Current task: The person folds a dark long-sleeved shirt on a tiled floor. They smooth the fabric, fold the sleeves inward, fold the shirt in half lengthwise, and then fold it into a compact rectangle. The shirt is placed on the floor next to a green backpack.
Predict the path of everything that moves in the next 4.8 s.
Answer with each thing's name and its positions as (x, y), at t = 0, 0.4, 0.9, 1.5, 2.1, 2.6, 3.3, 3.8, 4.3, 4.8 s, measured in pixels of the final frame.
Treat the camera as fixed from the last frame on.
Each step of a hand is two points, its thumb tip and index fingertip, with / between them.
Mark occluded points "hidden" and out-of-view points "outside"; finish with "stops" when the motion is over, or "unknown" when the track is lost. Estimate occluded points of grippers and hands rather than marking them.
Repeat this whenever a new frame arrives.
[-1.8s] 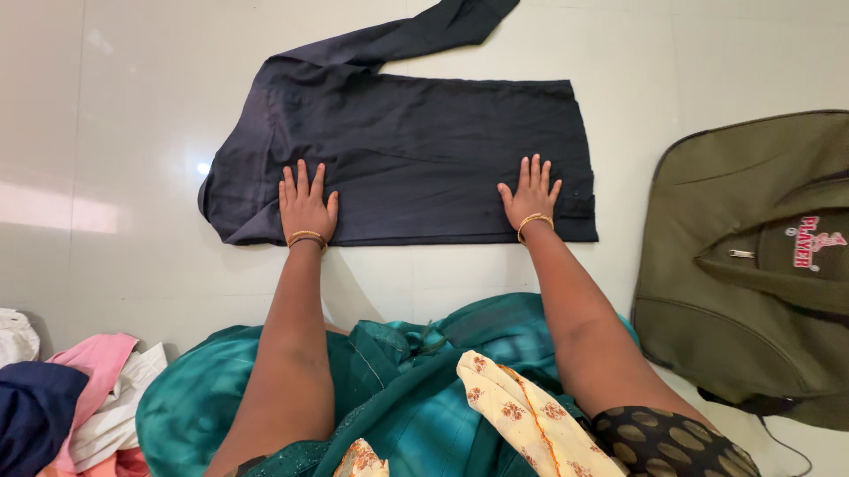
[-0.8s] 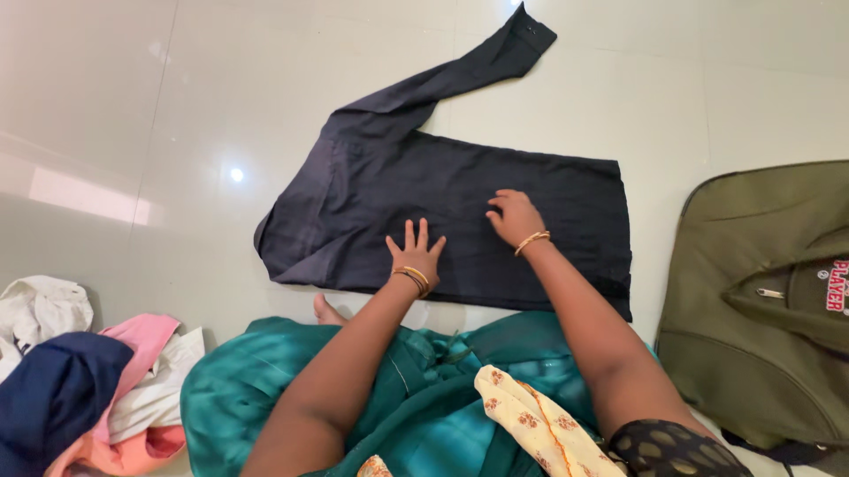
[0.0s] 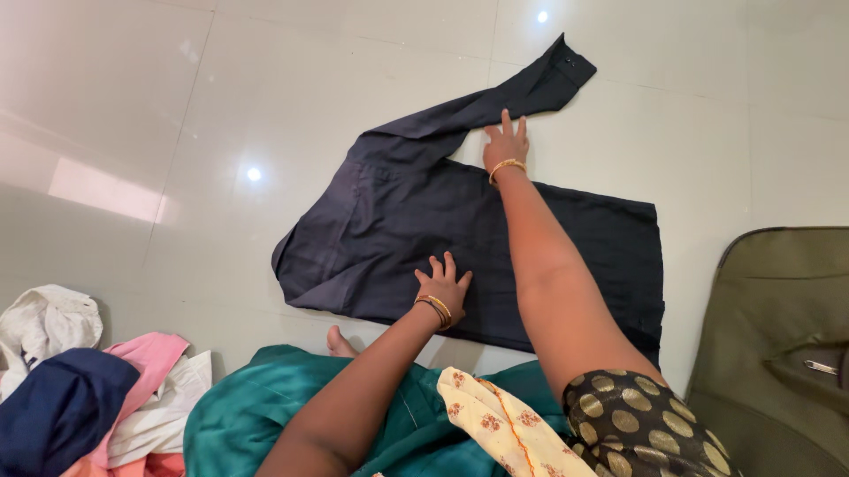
dark long-sleeved shirt: (471, 252) (469, 255) (464, 257) (457, 266) (466, 288) (465, 280) (471, 241) stops
left hand: (464, 314)/(468, 270) (464, 261)/(451, 242) (396, 215)/(393, 206) (369, 192)/(351, 192) (267, 271)/(251, 278) (420, 302)/(416, 237) (338, 210)/(312, 199) (315, 257)/(298, 261) (344, 200)/(308, 189) (323, 200)/(319, 211)
right hand: (488, 147)/(486, 130) (480, 130)/(478, 105) (504, 226)/(494, 226) (617, 204)/(616, 203) (625, 304)/(622, 298) (535, 320)/(558, 265) (600, 265)/(605, 254) (610, 256)/(612, 257) (638, 268)/(630, 256) (651, 281)/(643, 271)

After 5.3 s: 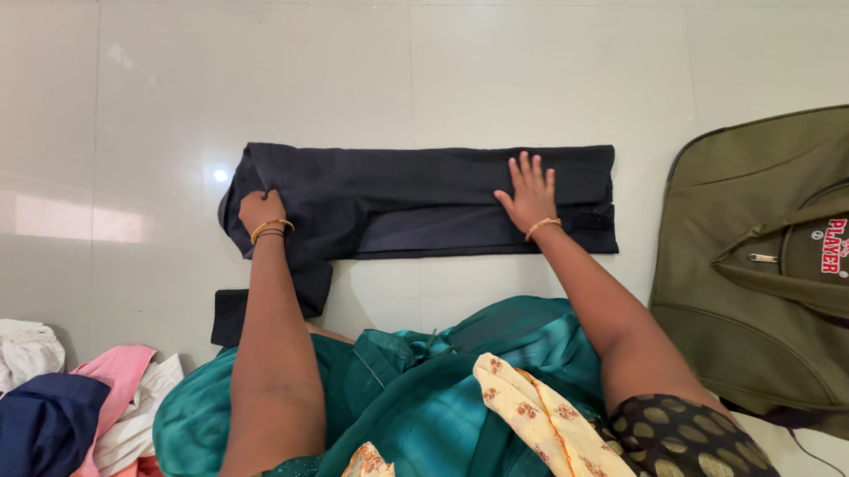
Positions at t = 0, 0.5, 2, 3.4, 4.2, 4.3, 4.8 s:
left hand: (273, 192)/(269, 200) (281, 170)/(258, 149) (402, 191)/(392, 160) stops
right hand: (496, 190)/(514, 156) (510, 189)/(530, 157) (509, 189)/(528, 156) (542, 175)/(574, 150) (459, 182)/(474, 149) (495, 172)/(514, 142) (523, 167)/(554, 141)

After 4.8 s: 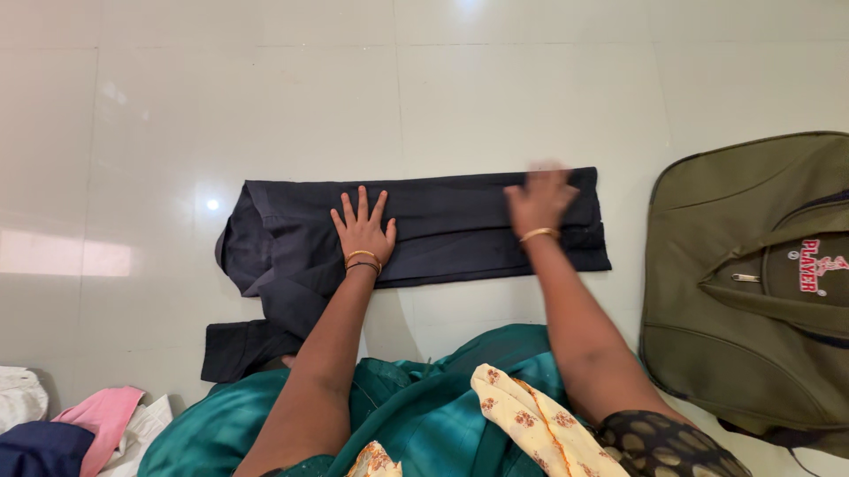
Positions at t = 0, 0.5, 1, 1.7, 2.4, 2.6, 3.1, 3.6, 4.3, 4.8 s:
left hand: (392, 221)/(383, 191) (392, 220)/(381, 191) (438, 222)/(434, 191) (337, 208)/(308, 183) (273, 193)/(234, 181) (334, 190)/(304, 165) (347, 214)/(332, 183) (314, 195)/(268, 182) (402, 216)/(387, 185) (401, 220)/(389, 188)
right hand: (509, 191)/(538, 166) (450, 217)/(461, 185) (451, 216)/(459, 184) (451, 215)/(458, 185) (452, 216)/(458, 184) (452, 216)/(458, 185) (452, 216)/(457, 186) (453, 217)/(459, 187) (453, 216)/(459, 186) (425, 207)/(435, 175)

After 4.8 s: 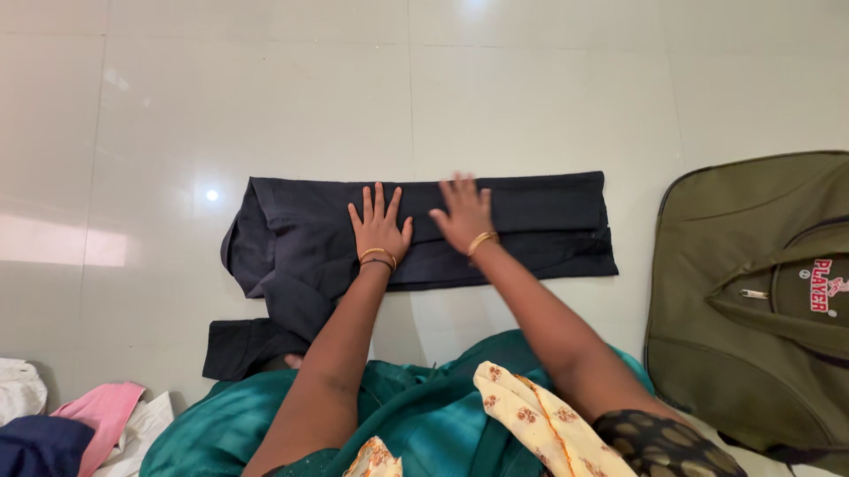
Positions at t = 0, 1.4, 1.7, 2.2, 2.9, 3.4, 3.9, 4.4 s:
left hand: (409, 223)/(398, 192) (405, 219)/(392, 188) (406, 221)/(394, 189) (398, 220)/(390, 190) (406, 221)/(392, 190) (438, 225)/(430, 196) (344, 217)/(322, 193) (330, 219)/(302, 188)
right hand: (434, 212)/(445, 180) (570, 189)/(609, 178) (419, 238)/(425, 201) (456, 234)/(470, 200) (539, 224)/(564, 198) (539, 223)/(564, 196) (536, 227)/(561, 201) (533, 235)/(558, 210)

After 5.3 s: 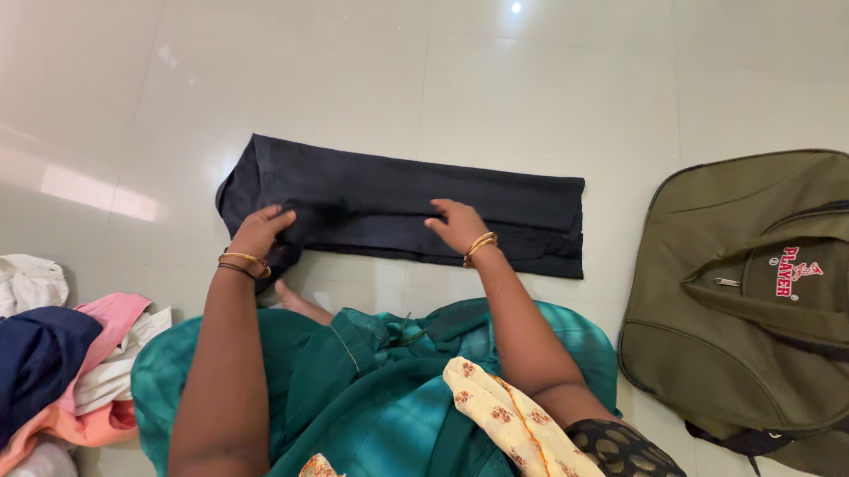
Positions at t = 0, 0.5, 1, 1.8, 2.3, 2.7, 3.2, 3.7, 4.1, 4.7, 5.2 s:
dark long-sleeved shirt: (403, 208) (400, 210) (400, 211) (399, 211) (399, 212) (394, 209) (387, 205) stops
left hand: (292, 215)/(293, 214) (323, 194)/(328, 180) (352, 221)/(357, 188) (297, 185)/(265, 176) (251, 181)/(252, 162) (284, 153)/(276, 135) (357, 202)/(349, 169) (351, 189)/(343, 168) (328, 166)/(321, 164) (278, 173)/(279, 171) (276, 165)/(282, 164)
right hand: (428, 222)/(434, 200) (375, 272)/(376, 234) (385, 254)/(378, 232) (395, 225)/(390, 231) (430, 233)/(438, 224) (444, 244)/(452, 230) (463, 271)/(463, 242) (523, 220)/(536, 221) (543, 193)/(562, 177) (534, 198)/(549, 187) (535, 208)/(560, 170)

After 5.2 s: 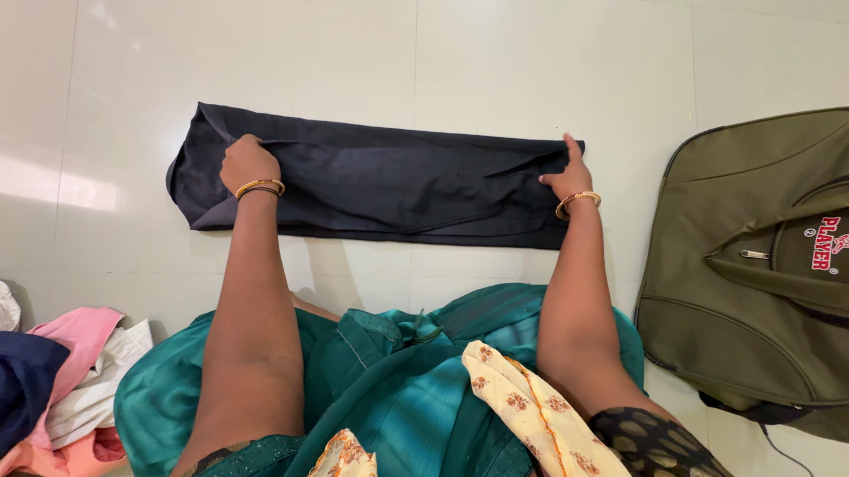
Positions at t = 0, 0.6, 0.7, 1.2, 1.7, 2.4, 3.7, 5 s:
left hand: (253, 147)/(259, 144) (288, 153)/(267, 106) (295, 157)/(278, 112) (297, 159)/(281, 130) (421, 192)/(416, 153) (317, 155)/(285, 124) (398, 195)/(395, 160) (355, 190)/(346, 157)
right hand: (543, 183)/(569, 140) (558, 172)/(563, 166) (560, 170)/(567, 164) (517, 157)/(541, 134) (523, 159)/(547, 138) (521, 158)/(545, 136) (520, 158)/(542, 136) (575, 163)/(592, 153)

